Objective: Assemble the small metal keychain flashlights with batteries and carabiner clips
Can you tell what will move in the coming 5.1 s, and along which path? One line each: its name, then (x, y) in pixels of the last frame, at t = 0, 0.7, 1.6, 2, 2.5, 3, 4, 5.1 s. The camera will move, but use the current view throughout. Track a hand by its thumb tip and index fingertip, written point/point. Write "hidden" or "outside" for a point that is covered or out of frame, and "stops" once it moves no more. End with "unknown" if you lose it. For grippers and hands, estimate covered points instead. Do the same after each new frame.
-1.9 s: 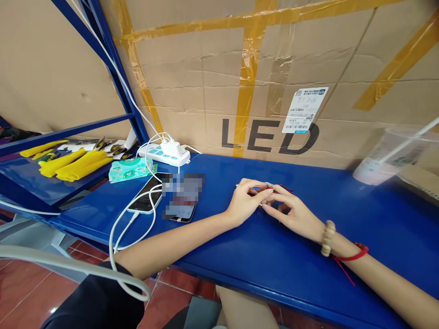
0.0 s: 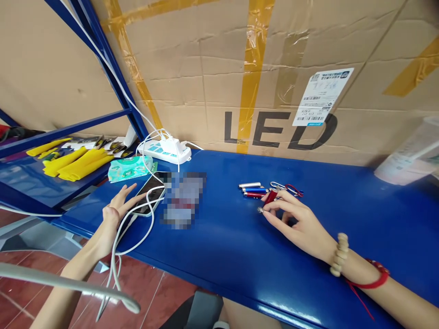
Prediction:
red metal flashlight body: (270, 196) (271, 195) (273, 196) (284, 192) (281, 197) (272, 198) (269, 197) (278, 209)
silver button battery: (260, 210) (260, 208) (262, 208) (263, 209) (265, 211) (267, 212) (287, 199) (286, 208)
white charging cable: (117, 238) (126, 233) (108, 233) stops
left hand: (112, 204)/(147, 192) (125, 202)/(151, 191) outside/(280, 324) (296, 191)/(283, 176) (290, 203)/(282, 194) (277, 200)/(280, 196) (275, 200)/(278, 196) (277, 212)/(289, 208)
right hand: (266, 213)/(263, 215) (265, 211)/(262, 213) (268, 212)/(264, 213) (280, 207)/(275, 206) (274, 211)/(271, 212) (270, 215)/(267, 216) (291, 198)/(284, 199) (285, 206)/(290, 212)

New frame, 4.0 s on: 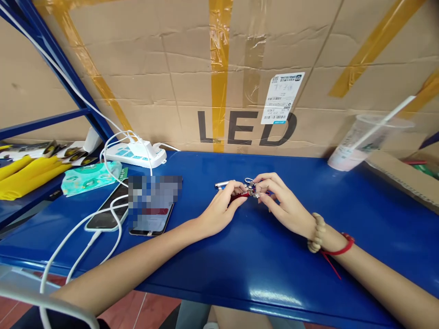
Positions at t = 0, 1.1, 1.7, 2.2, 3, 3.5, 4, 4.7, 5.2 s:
red metal flashlight body: (240, 195) (248, 205) (250, 203) (239, 199) (230, 193) (225, 191) (230, 198) (233, 200) (240, 199)
red carabiner clip with end cap: hidden (264, 184) (264, 184) (264, 184) (264, 191) (260, 190) (252, 201) (249, 204) (255, 186)
left hand: (245, 197)/(248, 192) (247, 208)/(257, 203) (252, 208)/(263, 199) (249, 200)/(254, 198) (246, 193)/(242, 185) (242, 187)/(230, 196) (246, 195)/(235, 204) (250, 199)/(235, 206) (250, 201)/(247, 199)
right hand: (259, 193)/(254, 194) (254, 202)/(259, 206) (255, 204)/(260, 209) (257, 201)/(255, 194) (261, 194)/(264, 194) (259, 194)/(257, 193) (252, 207)/(246, 196) (251, 209)/(246, 209) (263, 192)/(254, 182)

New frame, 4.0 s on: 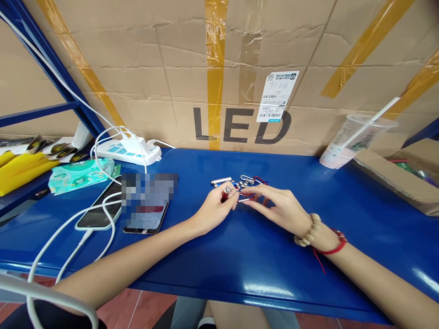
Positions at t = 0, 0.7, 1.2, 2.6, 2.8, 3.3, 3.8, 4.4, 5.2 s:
red metal flashlight body: (226, 195) (229, 196) (236, 196) (235, 198) (235, 199) (232, 196) (231, 199) stops
red carabiner clip with end cap: (247, 197) (244, 200) (250, 183) (246, 189) (246, 189) (245, 189) (248, 202) (244, 201) (244, 201)
left hand: (242, 192)/(230, 200) (245, 195)/(230, 202) (245, 197)/(242, 196) (246, 198)/(242, 204) (246, 199)/(242, 205) (243, 196)/(240, 194) (234, 201)/(234, 197) (230, 186)/(228, 180) (228, 189)/(224, 188)
right hand: (247, 203)/(241, 193) (246, 205)/(241, 205) (258, 188)/(249, 179) (251, 196)/(242, 188) (251, 195)/(242, 187) (250, 195)/(241, 184) (245, 205)/(235, 197) (264, 180)/(259, 176) (252, 193)/(250, 194)

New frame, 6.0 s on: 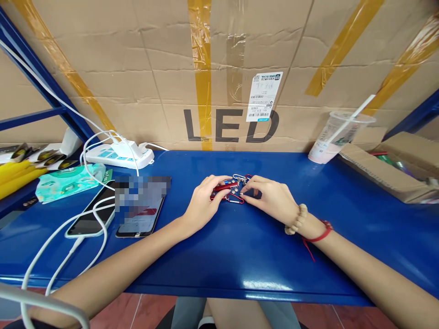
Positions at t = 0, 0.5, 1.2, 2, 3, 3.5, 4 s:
red metal flashlight body: (223, 187) (226, 192) (228, 195) (224, 193) (231, 197) (228, 195) (223, 188)
left hand: (227, 188)/(233, 180) (233, 194)/(236, 187) (234, 197)/(237, 192) (229, 193)/(232, 191) (239, 199)/(235, 197) (237, 197)/(235, 191) (230, 190)/(228, 188)
right hand: (243, 194)/(243, 195) (246, 190)/(241, 187) (240, 198)/(238, 196) (241, 193)/(238, 191) (246, 191)/(242, 189) (241, 193)/(236, 192) (243, 188)/(237, 184)

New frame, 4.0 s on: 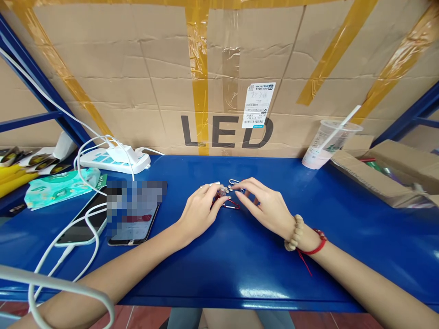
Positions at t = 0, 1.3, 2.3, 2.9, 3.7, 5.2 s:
red metal flashlight body: (219, 194) (222, 199) (217, 198) (219, 199) (218, 203) (228, 213)
left hand: (225, 196)/(224, 194) (230, 201)/(229, 197) (224, 195)/(225, 193) (227, 198)/(228, 202) (227, 199)/(228, 204) (231, 207)/(219, 221)
right hand: (238, 194)/(232, 189) (239, 193)/(235, 192) (242, 191)/(238, 185) (240, 194)/(242, 194) (236, 198)/(231, 192) (238, 200)/(227, 196)

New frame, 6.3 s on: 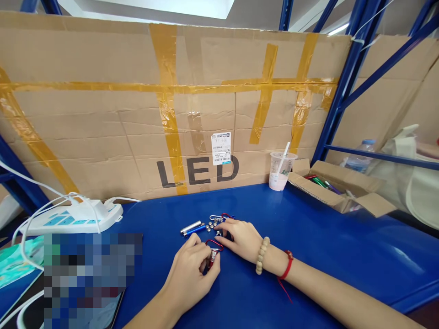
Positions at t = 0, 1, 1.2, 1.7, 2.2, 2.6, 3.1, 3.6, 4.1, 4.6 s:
red metal flashlight body: (211, 260) (210, 258) (205, 252) (192, 238) (196, 241) (199, 242) (200, 247) (199, 249) (203, 243) (205, 242)
left hand: (215, 252)/(203, 271) (215, 251)/(205, 272) (211, 244)/(202, 265) (198, 228)/(202, 235) (204, 233)/(209, 237) (206, 234)/(213, 236) (210, 237)/(213, 242) (208, 237)/(206, 250) (211, 240)/(211, 246) (211, 240)/(215, 241)
right hand: (216, 236)/(214, 230) (219, 235)/(211, 230) (219, 229)/(213, 231) (221, 227)/(219, 221) (219, 232)/(219, 230) (220, 229)/(215, 227) (217, 230)/(216, 233) (215, 235)/(217, 236) (217, 232)/(215, 235) (217, 233)/(217, 232)

